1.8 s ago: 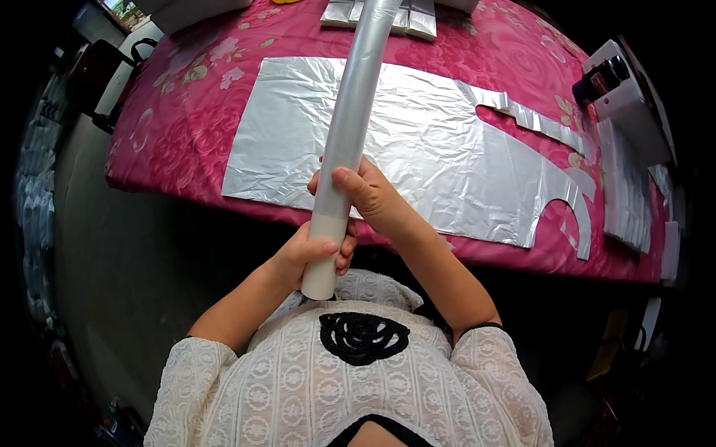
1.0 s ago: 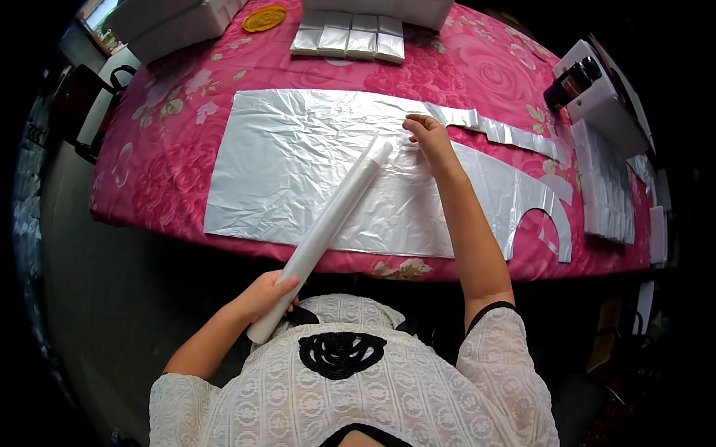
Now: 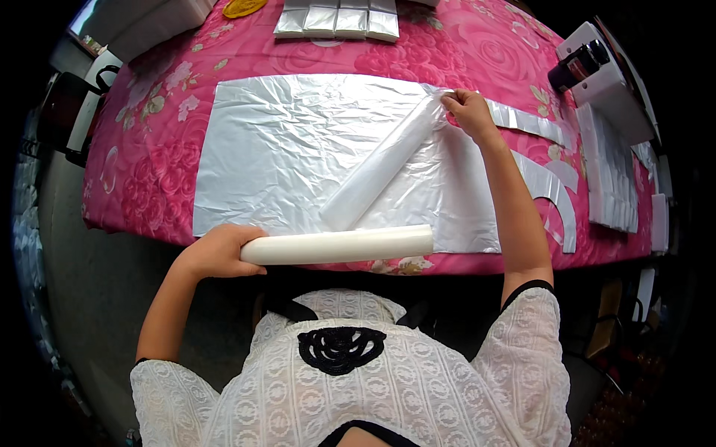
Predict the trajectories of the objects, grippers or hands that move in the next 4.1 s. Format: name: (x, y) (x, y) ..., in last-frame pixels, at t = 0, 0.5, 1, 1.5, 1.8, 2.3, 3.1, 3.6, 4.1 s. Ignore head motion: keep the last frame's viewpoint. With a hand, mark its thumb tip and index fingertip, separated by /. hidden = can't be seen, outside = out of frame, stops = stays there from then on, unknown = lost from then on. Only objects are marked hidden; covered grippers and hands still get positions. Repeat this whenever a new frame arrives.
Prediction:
white plastic tube: (338, 247) (368, 190) (399, 175) (389, 207) (356, 146) (352, 98) stops
thin translucent plastic apron: (383, 163) (373, 147) (360, 170) (357, 175) (360, 185) (357, 192) (360, 195) (360, 159) (364, 158)
left hand: (261, 274)/(267, 246) (348, 265)/(357, 214) (370, 280)/(366, 225) (357, 280)/(374, 243) (360, 273)/(377, 248) (343, 273)/(362, 250) (338, 238)/(355, 214) (340, 177)/(335, 158) (377, 224)/(361, 171)
right hand: (441, 99)/(441, 101) (399, 95)/(403, 95) (408, 191)/(401, 159) (408, 218)/(384, 197) (373, 150)/(347, 132) (375, 174)/(347, 147) (384, 224)/(366, 210) (378, 177)/(380, 188) (376, 172)/(382, 185)

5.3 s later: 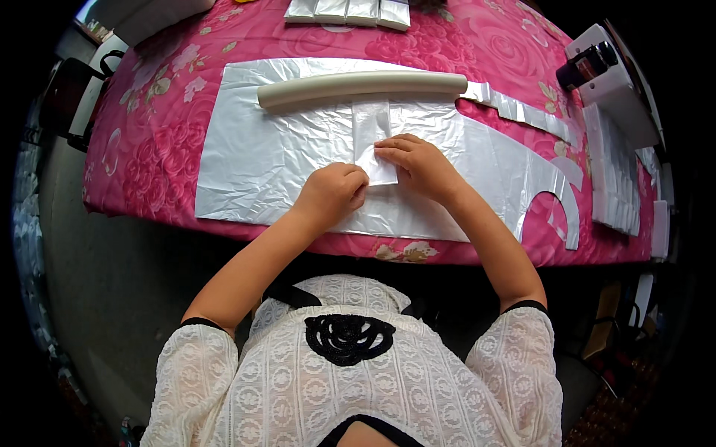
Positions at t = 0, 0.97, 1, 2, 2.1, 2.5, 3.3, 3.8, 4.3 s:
white plastic tube: (362, 84) (362, 84) (362, 84) (362, 84) (362, 84) (362, 84) (362, 84) (362, 84) (375, 110)
thin translucent plastic apron: (375, 151) (370, 172) (370, 172) (380, 170) (382, 172) (371, 172) (413, 82) (430, 47) (429, 51)
left hand: (359, 193)/(361, 186) (353, 180)/(331, 148) (352, 179)/(331, 148) unknown
right hand: (399, 165)/(378, 155) (384, 177)/(390, 185) (384, 176)/(390, 185) (379, 176)/(391, 185) (379, 183)/(392, 184) (385, 173)/(385, 166) (321, 253)/(324, 242) (434, 47)/(439, 52) (425, 150)/(428, 118)

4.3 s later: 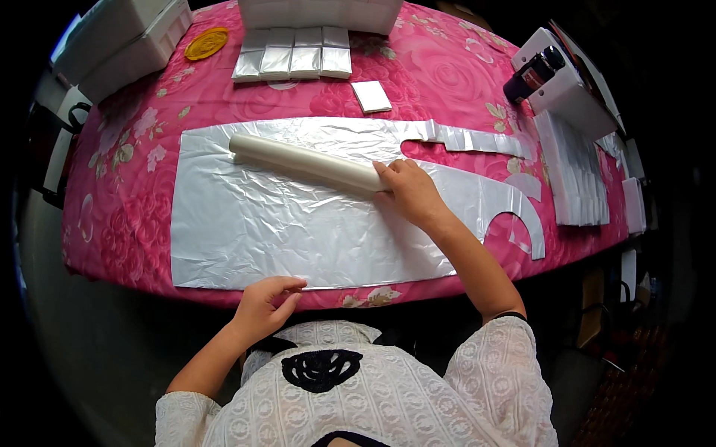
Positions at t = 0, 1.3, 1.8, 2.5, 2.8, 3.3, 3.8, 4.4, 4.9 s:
white plastic tube: (324, 167) (391, 239) (388, 236) (393, 236) stops
thin translucent plastic apron: (336, 212) (423, 223) (330, 218) (302, 213) (331, 205) (332, 197) (340, 190) (321, 195) (316, 209)
left hand: (298, 295)/(302, 281) (401, 249)/(394, 218) (218, 229)/(223, 232) (347, 239)/(359, 208) (372, 245)/(372, 205) (370, 249)/(369, 207) (373, 247)/(368, 208) (381, 246)/(377, 207) (308, 295)/(313, 261)
right hand: (378, 197)/(378, 165) (426, 239)/(431, 234) (382, 310)/(405, 300) (389, 306)/(397, 305) (386, 306)/(399, 307) (411, 117)/(395, 123) (553, 112)/(539, 101) (158, 246)/(172, 193) (400, 254)/(390, 221)

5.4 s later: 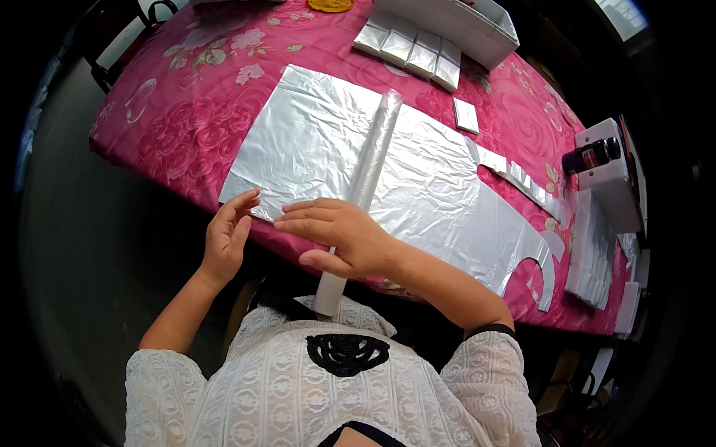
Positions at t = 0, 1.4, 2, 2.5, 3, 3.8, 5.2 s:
white plastic tube: (360, 199) (340, 159) (355, 168) (376, 185) (344, 235) (338, 244) (390, 204)
thin translucent plastic apron: (373, 162) (354, 126) (364, 140) (393, 155) (375, 205) (370, 218) (414, 190)
left hand: (247, 221)/(254, 195) (325, 263)/(321, 245) (336, 271)/(336, 256) (316, 256)/(345, 264) (317, 274)/(313, 272) (307, 290)/(304, 282) (362, 292)/(386, 245)
right hand: (306, 262)/(286, 226) (335, 160)/(336, 156) (345, 230)/(345, 198) (341, 253)/(341, 234) (329, 263)/(342, 249) (424, 174)/(418, 180) (453, 142)/(457, 140)

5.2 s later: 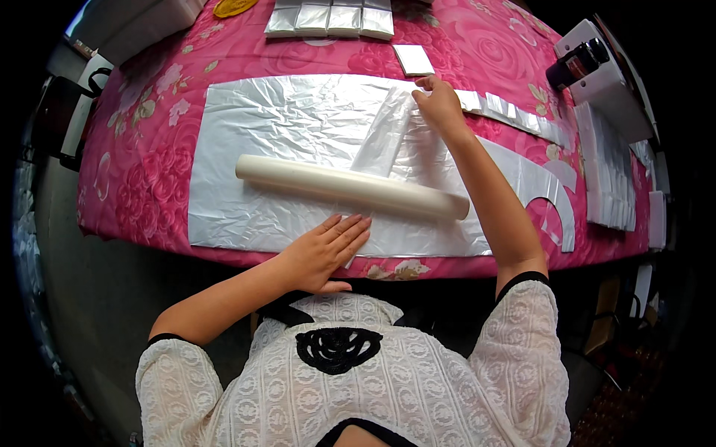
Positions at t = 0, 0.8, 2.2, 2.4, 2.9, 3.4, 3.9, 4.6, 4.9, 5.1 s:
white plastic tube: (352, 187) (442, 161) (344, 111) stops
thin translucent plastic apron: (375, 162) (364, 191) (360, 203) (360, 203) (364, 162) (359, 165) (362, 192) (358, 180) (366, 178) (369, 178)
left hand: (353, 287)/(363, 231) (353, 285)/(377, 243) (344, 258)/(363, 230) (347, 238)/(355, 205) (370, 234)/(362, 184) (353, 216)/(356, 196) (355, 245)/(357, 229) (344, 186)/(320, 154) (357, 202)/(355, 162) (381, 212)/(358, 156)
right hand: (406, 93)/(411, 89) (466, 191)/(467, 163) (381, 233)/(365, 218) (382, 217)/(368, 206) (373, 186)/(377, 189) (378, 191)/(363, 164) (383, 209)/(367, 205) (370, 180)/(378, 193) stops

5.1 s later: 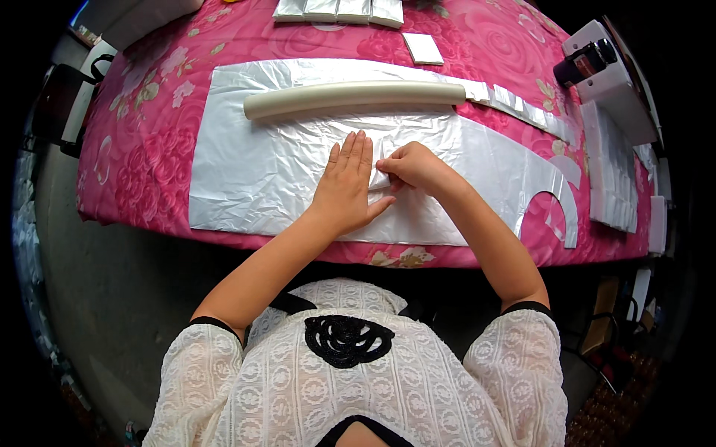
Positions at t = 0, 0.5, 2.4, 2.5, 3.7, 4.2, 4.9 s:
white plastic tube: (356, 95) (356, 95) (370, 161) (372, 169) (426, 183) (419, 180) (438, 185)
thin translucent plastic apron: (377, 165) (373, 167) (441, 52) stops
thin translucent plastic apron: (302, 151) (302, 151) (302, 151) (302, 151) (468, 171) (357, 170) (363, 153)
left hand: (388, 199)/(367, 142) (386, 200)/(359, 139) (351, 224)/(352, 176) (360, 222)/(359, 171) (440, 203)/(436, 169) (268, 157)/(270, 147) (282, 126)/(299, 104)
right hand: (377, 163)/(386, 177) (397, 180)/(408, 167) (393, 225)/(406, 191) (394, 228)/(405, 193) (466, 194)/(472, 190) (415, 269)/(436, 260) (431, 273)/(434, 275)

